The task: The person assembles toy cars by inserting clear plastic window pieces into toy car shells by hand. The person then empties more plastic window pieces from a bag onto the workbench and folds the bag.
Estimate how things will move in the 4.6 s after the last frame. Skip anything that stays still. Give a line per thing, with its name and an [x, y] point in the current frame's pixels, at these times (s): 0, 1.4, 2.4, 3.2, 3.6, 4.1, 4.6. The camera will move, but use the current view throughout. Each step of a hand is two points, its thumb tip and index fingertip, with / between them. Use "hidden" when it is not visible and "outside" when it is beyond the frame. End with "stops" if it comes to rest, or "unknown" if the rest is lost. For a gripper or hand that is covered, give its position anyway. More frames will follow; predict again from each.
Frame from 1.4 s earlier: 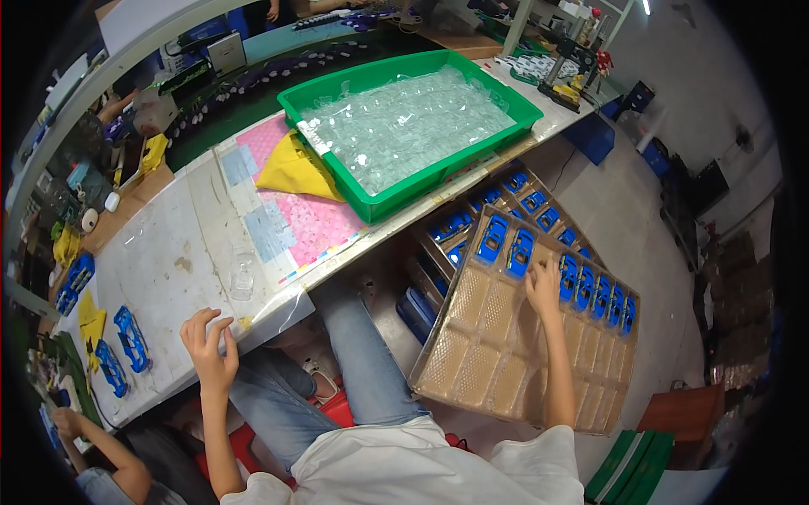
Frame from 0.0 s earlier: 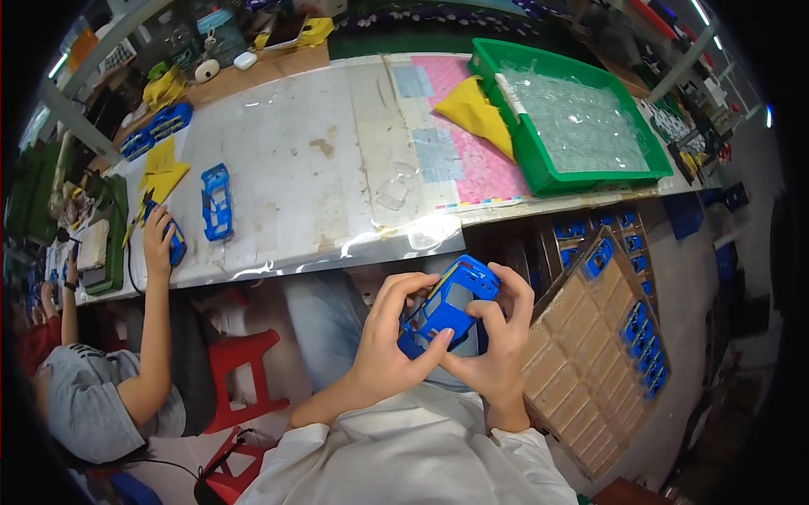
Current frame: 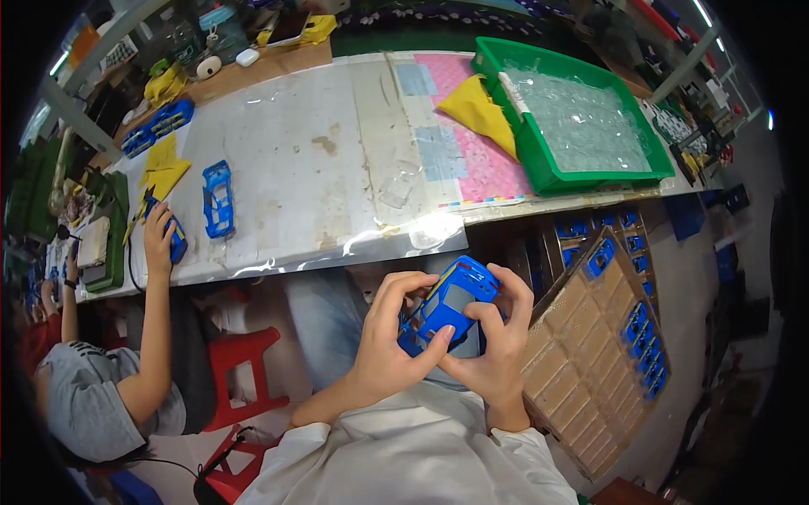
blue toy car shell: [447, 307] [453, 294] [432, 201] [444, 213] [443, 247] [446, 260] [440, 267]
clear plastic window piece: [399, 183] [399, 183] [308, 219] [334, 236] [402, 281] [400, 284] [412, 281]
small gray insert: [458, 298] [452, 296] [416, 194] [385, 228] hidden hidden hidden
left hand: [444, 330]/[434, 278] [435, 318]/[429, 277] [305, 244]/[307, 212] [333, 269]/[339, 247] [395, 312]/[402, 303] [401, 314]/[411, 302] [402, 316]/[412, 299]
right hand: [434, 335]/[464, 311] [427, 329]/[451, 305] [429, 189]/[469, 190] [409, 215]/[421, 198] [455, 224]/[401, 230] [464, 238]/[403, 235] [452, 254]/[405, 233]

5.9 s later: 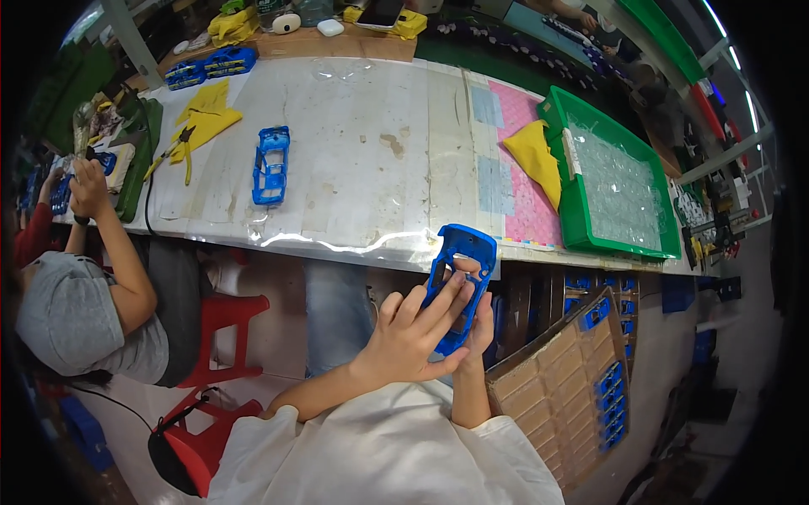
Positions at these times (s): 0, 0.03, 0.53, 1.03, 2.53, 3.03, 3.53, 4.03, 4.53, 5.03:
blue toy car shell: [459, 285] [458, 285] [430, 283] [439, 292] [428, 296] [418, 305] [401, 263] [321, 137] [325, 137] [328, 140]
clear plastic window piece: [456, 297] [456, 296] [444, 299] [427, 302] [434, 306] [425, 308] [417, 270] [364, 189] [333, 144] [335, 147]
left hand: [466, 347]/[460, 293] [467, 347]/[457, 294] [437, 328]/[426, 274] [383, 311]/[419, 285] [395, 313]/[418, 273] [385, 310]/[413, 277] [383, 273]/[405, 243] [334, 138]/[335, 130] [319, 144]/[326, 133] [330, 155]/[328, 130]
right hand: [489, 294]/[457, 256] [488, 295]/[456, 255] [461, 308]/[451, 256] [416, 350]/[473, 275] [447, 339]/[471, 259] [445, 348]/[462, 263] [424, 299]/[446, 236] [343, 131]/[340, 131] [335, 129]/[340, 128] [341, 121]/[344, 130]

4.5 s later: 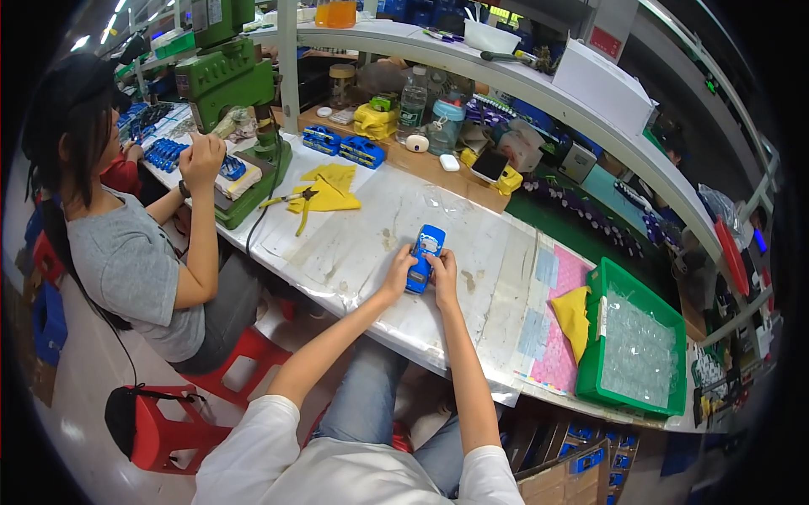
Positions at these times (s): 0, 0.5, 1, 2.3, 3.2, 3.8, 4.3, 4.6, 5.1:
blue toy car shell: [425, 258] [427, 261] [431, 264] [390, 180] [413, 179] stops
blue toy car shell: [589, 461] [589, 461] [589, 461] [589, 461] [589, 461] [589, 461] [592, 464] [600, 459] [476, 352]
clear plastic window piece: [423, 263] [425, 266] [428, 268] [417, 252] [426, 249] [425, 308] [454, 349] [457, 349] [442, 359]
left hand: [414, 259]/[421, 252] [419, 271]/[423, 250] [424, 280]/[419, 241] [377, 187]/[397, 174] [419, 249]/[425, 236] [414, 306]/[424, 304] [438, 376]/[453, 358] [446, 377]/[460, 363] [432, 362]/[440, 356]
right hand: [430, 252]/[433, 253] [437, 248]/[436, 255] [439, 249]/[439, 258] [414, 257]/[421, 255] [434, 253]/[438, 248] [586, 434]/[588, 432] [597, 458]/[607, 465] [610, 451]/[629, 457] [462, 362]/[500, 361]

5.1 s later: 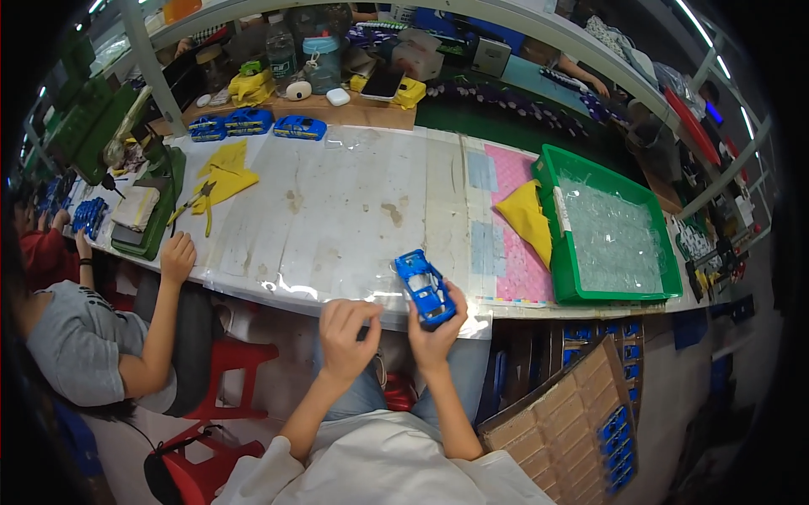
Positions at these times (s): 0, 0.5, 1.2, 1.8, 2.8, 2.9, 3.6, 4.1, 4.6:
blue toy car shell: [423, 288] [408, 296] [407, 295] [403, 301] [423, 341] stops
clear plastic window piece: [383, 312] [406, 319] [409, 307] [406, 306] [424, 346] [426, 347] [421, 352] stops
left hand: [374, 317]/[378, 310] [405, 348]/[410, 338] [414, 330]/[416, 320] [395, 291]/[379, 269] [413, 323]/[395, 290] [390, 310]/[375, 284] [416, 335]/[411, 314] [415, 330]/[409, 316] [413, 326]/[406, 318]
right hand: [413, 304]/[453, 290] [396, 327]/[438, 308] [400, 328]/[435, 309] [397, 331]/[432, 312] [426, 331]/[420, 322] stops

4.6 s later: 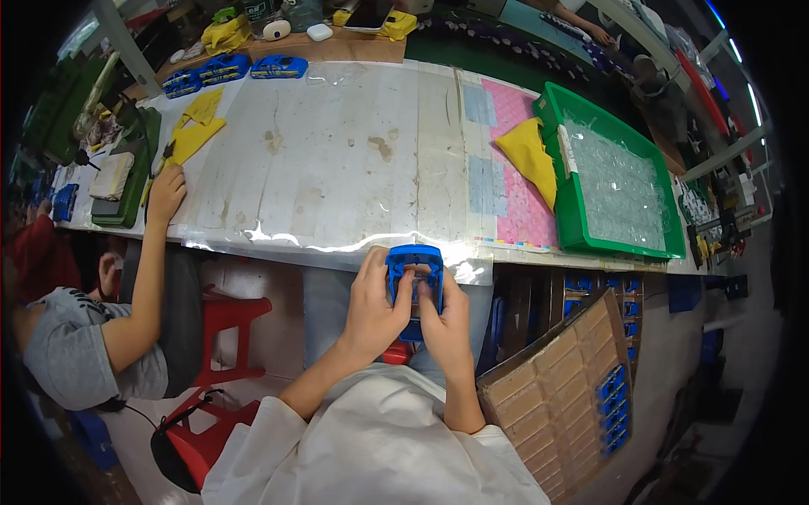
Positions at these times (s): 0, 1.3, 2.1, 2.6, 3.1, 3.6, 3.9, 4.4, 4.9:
blue toy car shell: [415, 292] [407, 279] [412, 279] [410, 280] [413, 267] [435, 294] [373, 290] [222, 163] [215, 179]
clear plastic window piece: [415, 297] [407, 284] [412, 284] [410, 283] [418, 277] [434, 301] [368, 298] [275, 232] [214, 183]
left hand: [407, 271]/[399, 262] [404, 265]/[403, 261] [405, 268]/[407, 260] [409, 269]/[410, 257] [391, 281]/[411, 264] [398, 289]/[440, 286] [331, 301]/[365, 277] [226, 173]/[214, 160] [345, 92]/[347, 79]
right hand: [425, 283]/[418, 269] [416, 292]/[410, 276] [415, 296]/[411, 264] [420, 289]/[414, 275] [411, 348]/[442, 290] [489, 334]/[495, 257] [566, 297]/[585, 279] [613, 372]/[620, 376] [623, 368]/[630, 380]

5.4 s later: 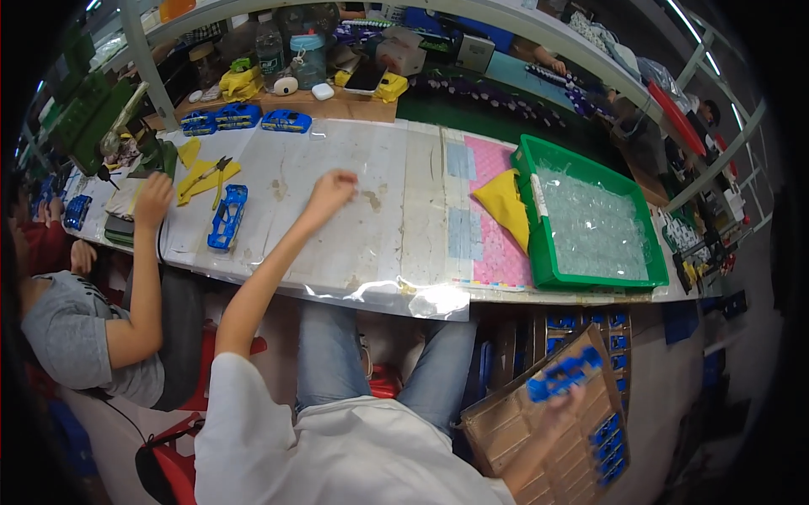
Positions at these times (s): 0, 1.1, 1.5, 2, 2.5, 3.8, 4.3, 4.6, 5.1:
blue toy car shell: [564, 375] [416, 282] [415, 283] [419, 283] [422, 283] [423, 286] [418, 288] [415, 297] [422, 316]
clear plastic window piece: [354, 184] [396, 290] [413, 299] [416, 300] [420, 295] [421, 293] [416, 295] [412, 305] [421, 322]
left hand: [351, 188]/[354, 179] [388, 311]/[388, 305] [404, 327]/[408, 319] [407, 327]/[415, 319] [413, 322]/[419, 314] [426, 324]/[419, 302] [408, 274]/[400, 256] [409, 281]/[401, 272] [417, 303]/[409, 285]
right hand: [576, 387]/[580, 366] [399, 317]/[443, 293] [398, 321]/[441, 294] [398, 320]/[443, 296] [398, 319]/[441, 296] [397, 320]/[441, 297] [395, 320]/[438, 299] [415, 324]/[454, 295] [431, 312]/[431, 307]

